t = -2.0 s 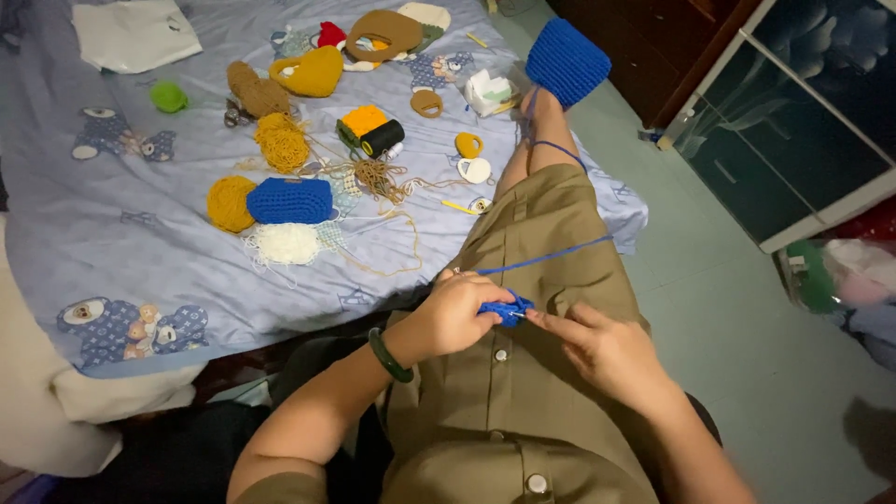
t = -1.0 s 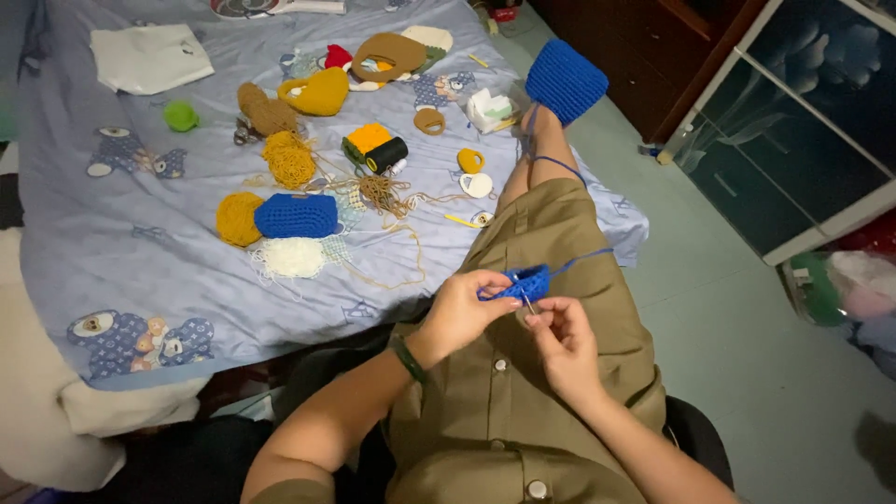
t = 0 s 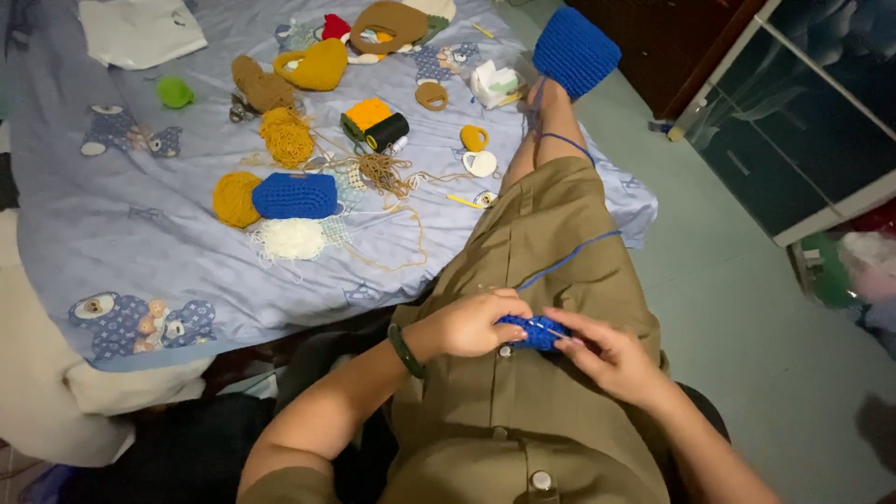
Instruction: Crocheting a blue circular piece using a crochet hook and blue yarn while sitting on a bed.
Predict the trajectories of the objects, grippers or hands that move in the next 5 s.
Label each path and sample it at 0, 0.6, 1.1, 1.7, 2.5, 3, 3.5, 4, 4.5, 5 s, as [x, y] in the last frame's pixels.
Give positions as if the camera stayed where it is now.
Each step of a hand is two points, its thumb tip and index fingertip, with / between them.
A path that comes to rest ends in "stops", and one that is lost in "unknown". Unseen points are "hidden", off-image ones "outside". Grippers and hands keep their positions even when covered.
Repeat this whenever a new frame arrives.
small blue crochet piece: [535, 333] [535, 319] [522, 324] [528, 345] [538, 314] [519, 345] [501, 357] [521, 349] [512, 334] [508, 278]
metal crochet hook: [559, 335] [545, 317] [546, 330] [561, 330] [535, 326] [556, 326] [574, 345] [538, 306] [537, 323] [532, 295]
left hand: [525, 332]/[531, 325] [526, 320]/[529, 288] [554, 343]/[548, 318] [526, 346]/[506, 339] [517, 333]/[549, 297] [537, 348]/[508, 333] [511, 357]/[500, 341] [541, 352]/[513, 332] [511, 339]/[514, 324] [523, 312]/[506, 306]
right hand: [564, 345]/[550, 314] [564, 339]/[545, 313] [562, 346]/[546, 321] [597, 340]/[583, 333] [552, 351]/[554, 321] [591, 343]/[576, 330] [606, 357]/[593, 345] [560, 323]/[540, 304] [579, 338]/[555, 322] [571, 329]/[548, 314]

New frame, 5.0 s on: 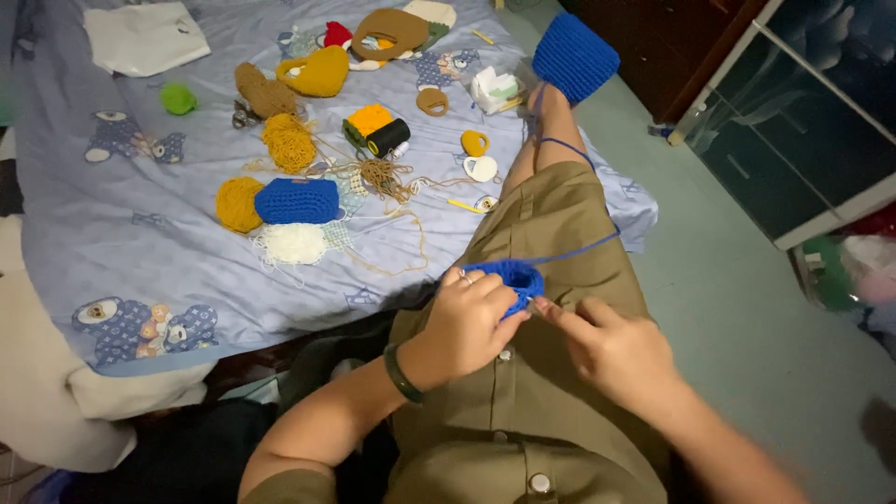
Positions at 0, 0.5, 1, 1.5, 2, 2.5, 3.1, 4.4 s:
small blue crochet piece: [510, 281] [523, 334] [533, 356] [530, 336] [548, 312] [520, 346] [524, 361] [515, 278]
metal crochet hook: [533, 298] [549, 328] [551, 350] [543, 332] [543, 328] [558, 330] [563, 337] [536, 292]
left hand: [524, 315]/[508, 310] [529, 345]/[527, 338] [524, 372]/[530, 361] [537, 353]/[533, 326] [561, 345]/[555, 302] [528, 348]/[499, 337] [543, 360]/[504, 344] [536, 315]/[526, 311]
right hand: [573, 333]/[549, 317] [605, 336]/[553, 329] [590, 365]/[558, 349] [575, 357]/[553, 330] [562, 353]/[563, 318] [596, 334]/[580, 331] [588, 350]/[567, 327] [565, 319]/[547, 302]

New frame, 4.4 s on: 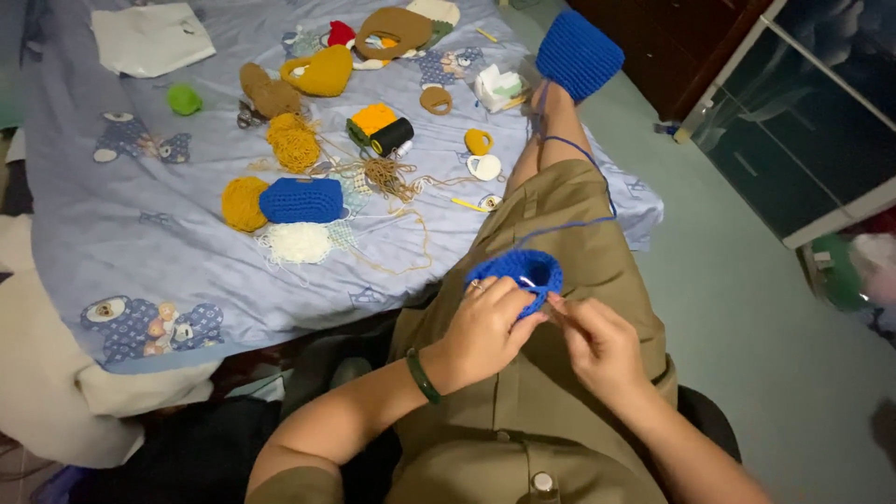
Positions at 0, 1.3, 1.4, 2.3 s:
small blue crochet piece: [519, 277] [544, 344] [540, 346] [536, 341]
metal crochet hook: [540, 291] [561, 325] [559, 330] [559, 323]
left hand: [540, 314]/[531, 310] [543, 361]/[544, 353] [541, 362]/[531, 358] [549, 339]/[531, 329]
right hand: [570, 318]/[552, 301] [587, 346]/[571, 331] [585, 351]/[567, 327] [590, 344]/[577, 328]

